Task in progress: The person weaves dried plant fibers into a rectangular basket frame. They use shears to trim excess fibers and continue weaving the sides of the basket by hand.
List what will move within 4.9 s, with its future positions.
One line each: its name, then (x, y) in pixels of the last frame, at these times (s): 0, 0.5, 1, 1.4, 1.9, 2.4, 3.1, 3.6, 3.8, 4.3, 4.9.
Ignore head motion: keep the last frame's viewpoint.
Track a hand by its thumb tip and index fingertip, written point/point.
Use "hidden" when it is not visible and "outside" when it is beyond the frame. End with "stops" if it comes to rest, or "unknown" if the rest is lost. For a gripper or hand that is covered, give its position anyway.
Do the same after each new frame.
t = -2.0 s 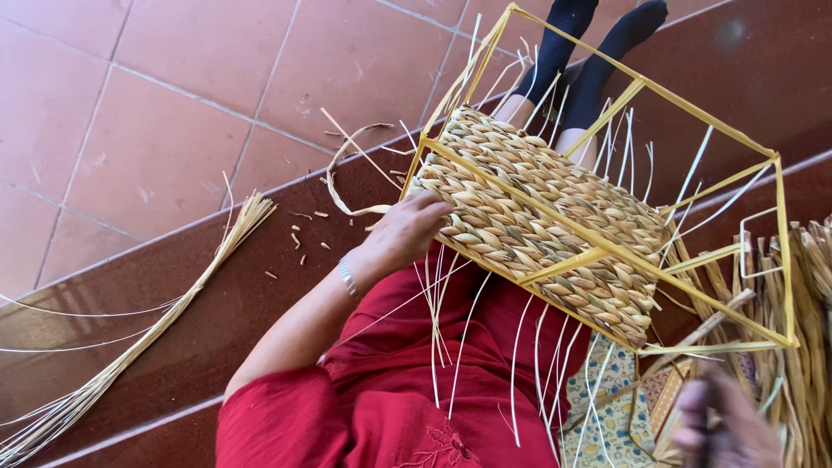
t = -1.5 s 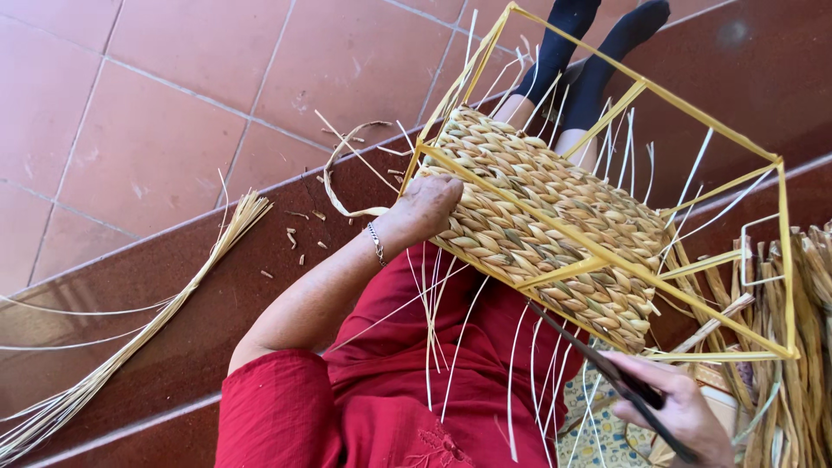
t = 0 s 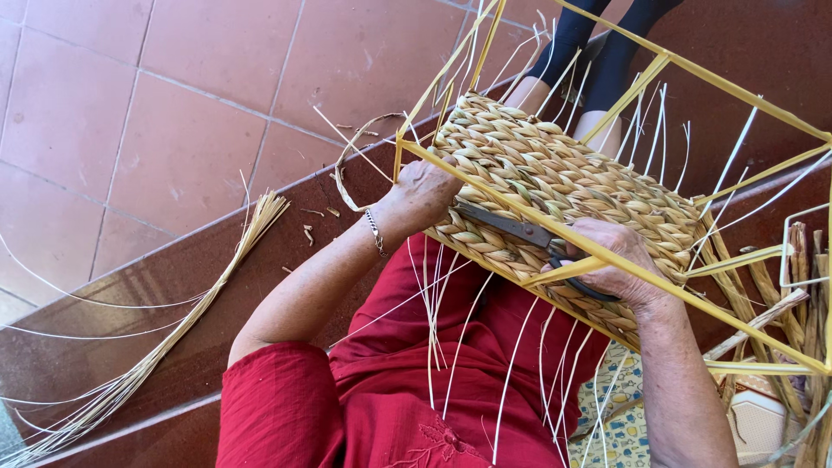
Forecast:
rectangular basket frame with woven base: (566, 208) (567, 206) (564, 196) (567, 202) (566, 211) (554, 221) (552, 219) (553, 210) (555, 210) (551, 214) (559, 213)
black-handled metal shears: (536, 239) (524, 238) (516, 235) (518, 237) (543, 199) (541, 201) (558, 198) (568, 174) (568, 171) (562, 182) (607, 282)
left hand: (438, 198)/(450, 180) (442, 199)/(458, 176) (437, 202)/(448, 179) (441, 182)/(447, 169) (436, 235)/(439, 227) (375, 243)/(379, 237) (377, 200)/(377, 185) (417, 224)/(419, 199) (417, 222)/(420, 197) (418, 220)/(419, 204) (386, 210)/(372, 168)
right hand: (544, 273)/(565, 246) (528, 270)/(524, 223) (519, 267)/(524, 224) (518, 268)/(528, 226) (541, 233)/(559, 192) (535, 233)/(552, 186) (542, 227)/(572, 186) (551, 202)/(581, 162) (550, 198)/(579, 158) (547, 204)/(579, 175) (584, 297)/(610, 265)

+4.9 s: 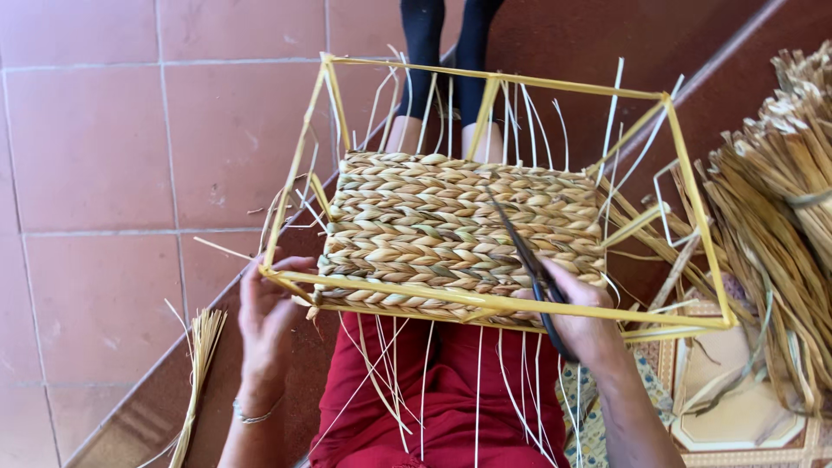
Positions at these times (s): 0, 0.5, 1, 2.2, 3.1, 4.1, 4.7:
rectangular basket frame with woven base: (465, 231) (455, 242) (418, 209) (334, 187) (359, 163) (365, 166) (365, 166)
black-handled metal shears: (536, 276) (690, 404) (697, 281) (633, 226) (484, 134) (426, 171) (430, 166)
left hand: (299, 292)/(276, 254) (259, 258)/(275, 238) (240, 346)/(242, 314) (178, 383)/(178, 351) (320, 289)/(320, 281) (379, 208)/(381, 189) (389, 172)/(387, 172)
right hand: (519, 298)/(534, 257) (698, 433)/(689, 379) (697, 332)/(679, 274) (604, 253)/(628, 220) (496, 148)/(490, 122) (442, 187)/(426, 159) (451, 189)/(432, 151)

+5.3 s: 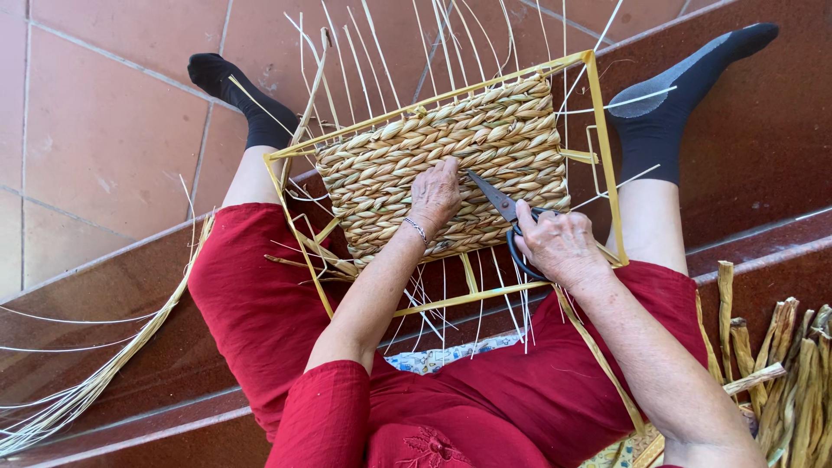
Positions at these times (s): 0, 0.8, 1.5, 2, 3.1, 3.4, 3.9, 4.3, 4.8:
rectangular basket frame with woven base: (445, 169) (445, 169) (427, 180) stops
black-handled metal shears: (511, 212) (514, 188) (492, 190) (468, 179) (510, 170) (508, 168) (499, 169) (520, 178) (508, 174)
left hand: (453, 175)/(452, 172) (260, 202)/(243, 194) (314, 212)/(256, 185) (320, 214)/(259, 184) (317, 212)/(259, 181) stops
right hand: (518, 237)/(524, 201) (522, 219)/(529, 181) (493, 212)/(510, 186) (470, 204)/(483, 175) (508, 197)/(524, 164) (511, 192)/(531, 176) (497, 189)/(517, 160) (520, 208)/(539, 181) (504, 197)/(529, 172)

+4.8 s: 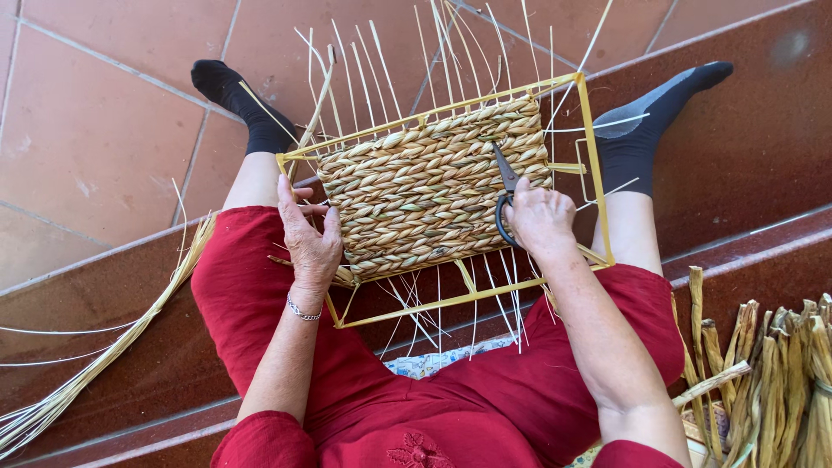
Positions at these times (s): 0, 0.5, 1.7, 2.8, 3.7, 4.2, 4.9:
black-handled metal shears: (510, 185) (521, 183) (493, 213) (411, 250) (395, 269) (389, 269) (414, 245)
left hand: (333, 210)/(281, 175) (335, 210)/(282, 177) (274, 204)/(290, 188) (288, 210)/(309, 200) (296, 210)/(317, 202) stops
right hand: (505, 205)/(528, 184) (518, 204)/(540, 197) (499, 230)/(503, 213) (419, 270)/(419, 239) (404, 289)/(400, 260) (400, 282)/(402, 263) (422, 267)/(423, 236)

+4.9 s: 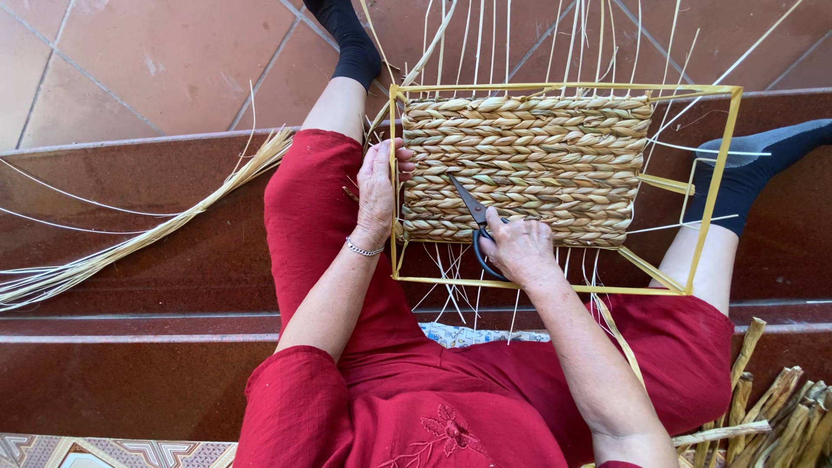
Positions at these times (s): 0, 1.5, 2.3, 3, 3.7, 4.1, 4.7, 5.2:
black-handled metal shears: (480, 217) (650, 280) (583, 253) (578, 251) (566, 249) (586, 239) (597, 189) (589, 180)
left hand: (382, 144)/(400, 143) (452, 192)/(461, 185) (516, 221)/(518, 211) (518, 225)/(520, 209) (518, 215)/(519, 202) (515, 220)/(516, 205) (508, 229)/(535, 199) (516, 221)/(523, 198)
right hand: (482, 241)/(491, 211) (647, 309)/(671, 276) (589, 270)/(593, 249) (585, 270)/(592, 254) (570, 267)/(584, 261) (589, 257)/(597, 244) (589, 213)/(612, 192) (579, 201)/(601, 195)

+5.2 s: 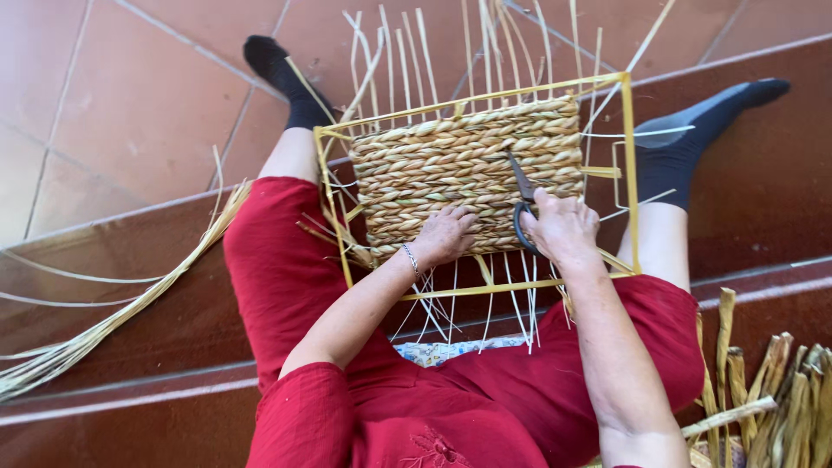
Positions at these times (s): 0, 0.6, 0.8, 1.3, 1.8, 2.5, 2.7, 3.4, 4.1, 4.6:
rectangular basket frame with woven base: (468, 179) (468, 179) (467, 192) (464, 193) (470, 192) (475, 184) (502, 181) (557, 166) (505, 208) (503, 236)
black-handled metal shears: (525, 192) (447, 199) (432, 189) (422, 188) (419, 199) (687, 315) (813, 436) (630, 429) hidden hidden
left hand: (472, 242)/(475, 219) (421, 295)/(421, 276) (429, 325)/(426, 307) (427, 322)/(422, 303) (430, 321)/(426, 301) (415, 308)/(407, 307) (432, 280)/(423, 281) (449, 206)/(432, 213) (458, 166)/(426, 171) (457, 160)/(422, 173)
right hand: (520, 214)/(540, 204) (451, 222)/(456, 194) (436, 216)/(438, 184) (426, 215)/(434, 191) (424, 225)/(427, 198) (658, 334)/(702, 306) (778, 434)/(818, 433) (613, 443)/(645, 436) (675, 284)/(641, 286) (697, 280)/(659, 304)

